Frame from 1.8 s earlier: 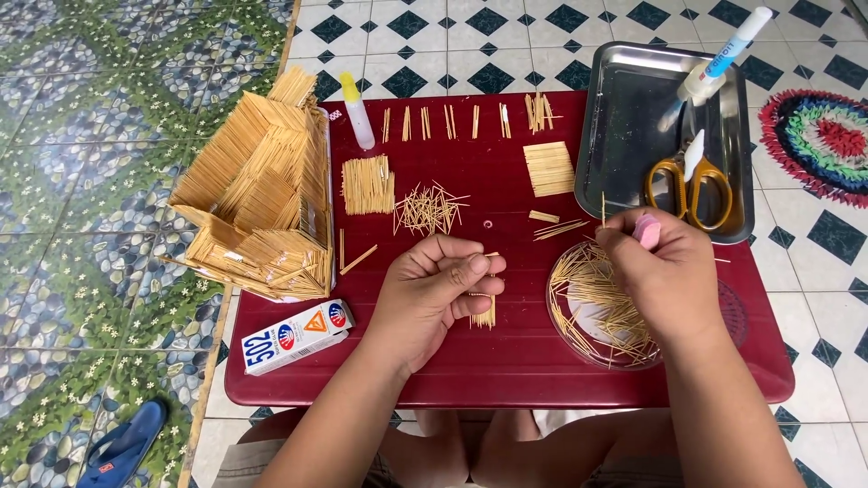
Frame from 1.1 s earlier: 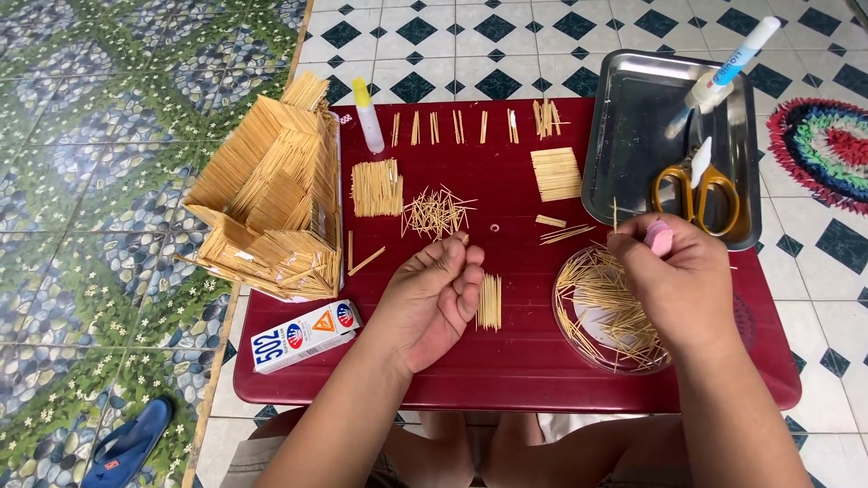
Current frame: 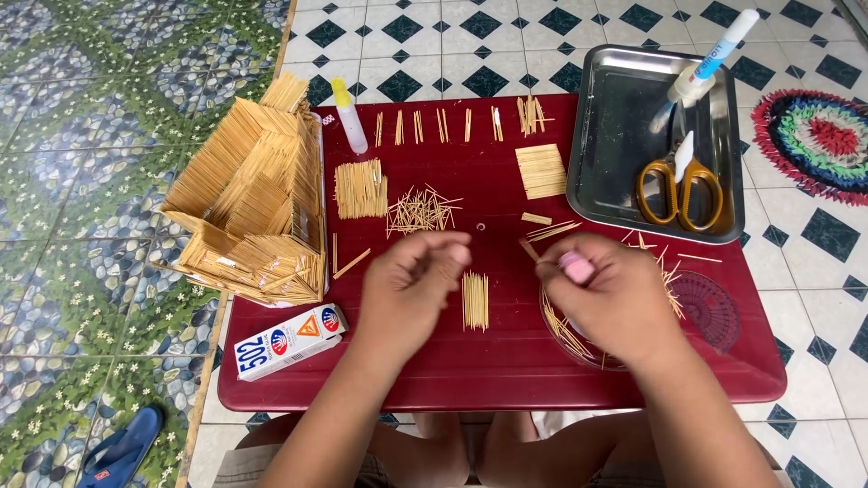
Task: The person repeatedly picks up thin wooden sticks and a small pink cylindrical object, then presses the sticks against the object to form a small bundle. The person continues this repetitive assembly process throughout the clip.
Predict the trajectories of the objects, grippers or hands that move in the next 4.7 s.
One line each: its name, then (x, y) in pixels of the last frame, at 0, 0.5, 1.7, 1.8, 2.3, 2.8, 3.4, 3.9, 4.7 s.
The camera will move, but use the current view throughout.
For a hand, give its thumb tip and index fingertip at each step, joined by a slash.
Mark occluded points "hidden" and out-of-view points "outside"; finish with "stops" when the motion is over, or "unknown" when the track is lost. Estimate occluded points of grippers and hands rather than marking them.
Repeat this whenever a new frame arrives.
small pink nail clipper: (576, 267) (555, 283) (567, 280) (568, 279) (567, 280) (564, 281) (574, 263) (592, 255) (610, 253)
wooden toothpick: (532, 252) (506, 271) (504, 263) (503, 263) (503, 265) (505, 265) (483, 252) hidden hidden
left hand: (461, 254)/(466, 241) (495, 272)/(498, 262) (477, 258)/(485, 244) (475, 258)/(484, 244) (477, 260)/(484, 245) (478, 261)/(487, 248) (472, 265)/(470, 264) (429, 237)/(409, 227) (455, 272)/(405, 228)
right hand: (542, 274)/(539, 262) (519, 282)/(518, 276) (523, 274)/(527, 266) (524, 273)/(528, 266) (523, 274)/(525, 267) (526, 273)/(525, 271) (544, 259)/(538, 254) (568, 259)/(564, 248) (591, 259)/(585, 256)

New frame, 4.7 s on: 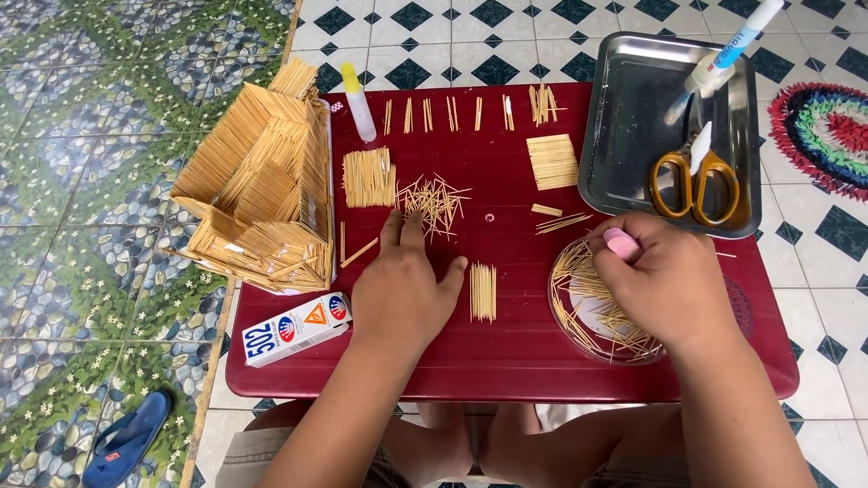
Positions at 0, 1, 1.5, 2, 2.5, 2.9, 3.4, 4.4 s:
small pink nail clipper: (621, 244) (615, 246) (627, 243) (634, 275) (648, 283) (657, 259) (649, 267) (634, 262)
left hand: (462, 260)/(413, 215) (465, 246)/(422, 217) (439, 247)/(420, 219) (468, 246)/(466, 233) stops
right hand: (601, 249)/(596, 247) (596, 251)/(589, 248) (608, 250)/(602, 246) (609, 294)/(627, 295) (607, 303)/(656, 310) (648, 277)/(647, 257) (633, 269)/(653, 292) (614, 271)/(613, 277)

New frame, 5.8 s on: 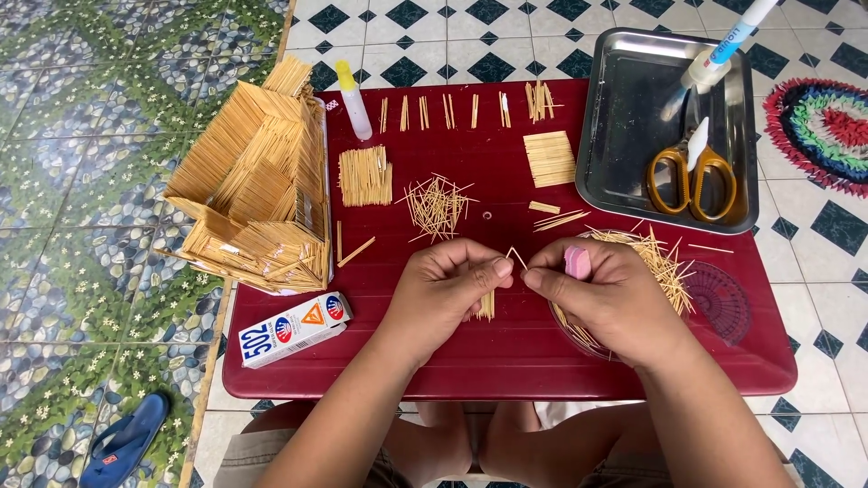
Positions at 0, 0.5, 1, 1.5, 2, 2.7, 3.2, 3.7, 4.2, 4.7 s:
small pink nail clipper: (576, 262) (571, 264) (593, 250) (616, 243) (620, 260) (579, 274) (605, 248) (583, 252) (621, 239) (607, 241)
wooden toothpick: hidden hidden hidden hidden hidden hidden (557, 260) (530, 268) (488, 235) (450, 235)
left hand: (508, 263)/(509, 265) (513, 267)/(514, 263) (497, 262)/(499, 257) (424, 217)/(420, 204) (472, 257)/(481, 246) (471, 254)/(482, 247) (500, 270)/(508, 254) (541, 294)/(540, 287) (489, 266)/(490, 251) (440, 235)/(448, 227)
right hand: (537, 274)/(535, 274) (535, 267)/(533, 272) (547, 257)/(545, 264) (570, 246)/(564, 245) (590, 272)/(610, 277) (579, 286)/(574, 270) (563, 266)/(562, 266) (533, 266)/(535, 264) (574, 243)/(571, 240) (566, 244)/(560, 239)

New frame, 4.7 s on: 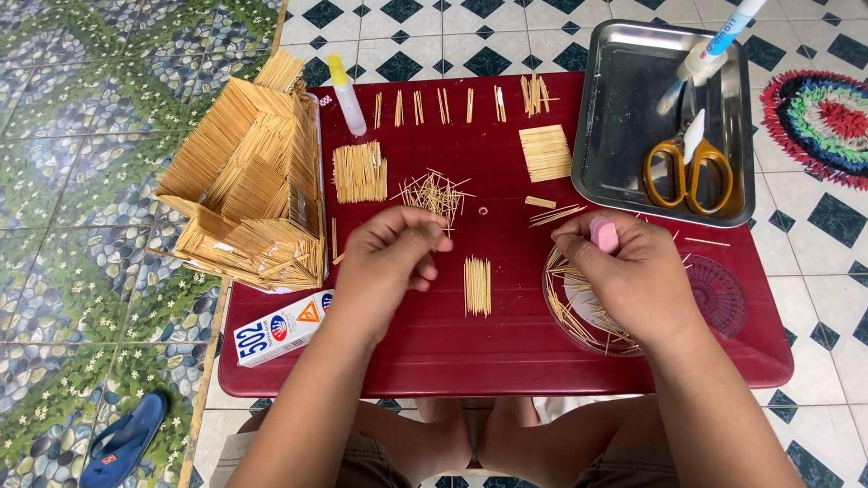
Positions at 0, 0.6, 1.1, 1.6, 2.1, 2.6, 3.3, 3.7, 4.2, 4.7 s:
small pink nail clipper: (604, 235) (518, 264) (513, 267) (538, 233) (547, 228) (508, 277) (516, 264) (510, 265) (553, 224) (544, 270)
wooden toothpick: (446, 230) (502, 250) (506, 255) (499, 260) (502, 260) (476, 249) (505, 265) (504, 265) stops
left hand: (436, 230)/(444, 223) (498, 274)/(495, 265) (503, 278)/(504, 274) (493, 274)/(502, 274) (487, 275)/(499, 270) (484, 251)/(492, 256) (506, 284)/(507, 269) (502, 282)/(509, 272) (496, 274)/(504, 272) (502, 266)/(507, 272)
right hand: (562, 239)/(556, 233) (530, 268)/(517, 272) (521, 275)/(517, 281) (541, 240)/(536, 247) (552, 238)/(543, 242) (512, 282)/(498, 283) (520, 262)/(518, 283) (518, 264)/(516, 279) (553, 241)/(546, 236) (507, 324)/(514, 232)

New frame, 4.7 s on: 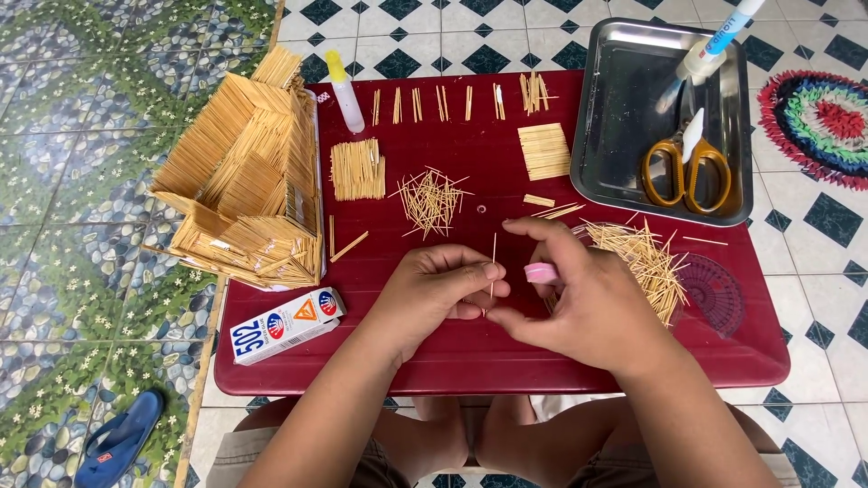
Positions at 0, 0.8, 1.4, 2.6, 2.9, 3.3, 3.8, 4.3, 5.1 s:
small pink nail clipper: (541, 272) (536, 280) (541, 276) (549, 282) (548, 287) (546, 287) (569, 262) (620, 272) (625, 269)
left hand: (499, 268)/(504, 274) (515, 278)/(513, 283) (508, 277)/(506, 280) (502, 272)/(503, 276) (502, 268)/(503, 273) (504, 271)/(506, 272) (426, 216)/(432, 217) (452, 239)/(465, 232) (460, 242)/(470, 238)
right hand: (504, 327)/(511, 234) (505, 325)/(506, 245) (510, 320)/(516, 248) (516, 290)/(515, 255) (517, 276)/(511, 265) (511, 275)/(509, 261) (546, 262)/(541, 240) (599, 295)/(614, 275) (608, 270)/(622, 270)

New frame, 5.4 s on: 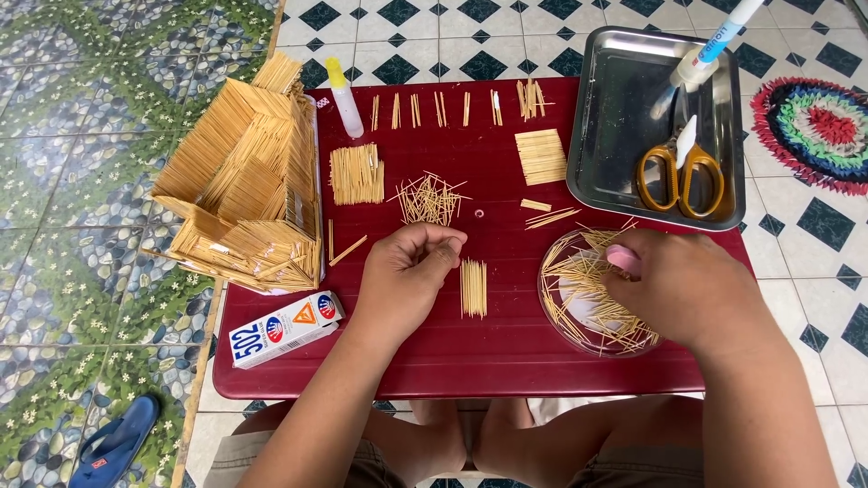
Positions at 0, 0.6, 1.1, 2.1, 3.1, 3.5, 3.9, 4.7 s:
small pink nail clipper: (623, 259) (614, 260) (614, 263) (559, 248) (530, 252) (518, 267) (532, 252) (531, 249)
wooden toothpick: hidden hidden hidden (508, 260) (504, 265) (503, 269) (505, 277) (501, 270)
left hand: (456, 244)/(468, 240) (458, 245)/(470, 239) (460, 246)/(472, 244) (510, 284)/(508, 272) (502, 284)/(506, 284) (496, 284)/(504, 286) (491, 286)/(494, 282) (503, 289)/(502, 285)
right hand: (612, 277)/(618, 264) (605, 269)/(610, 268) (602, 266)/(611, 272) (536, 261)/(525, 244) (525, 258)/(527, 277) (518, 271)/(521, 293) (530, 255)/(520, 266) (533, 252)/(530, 274)

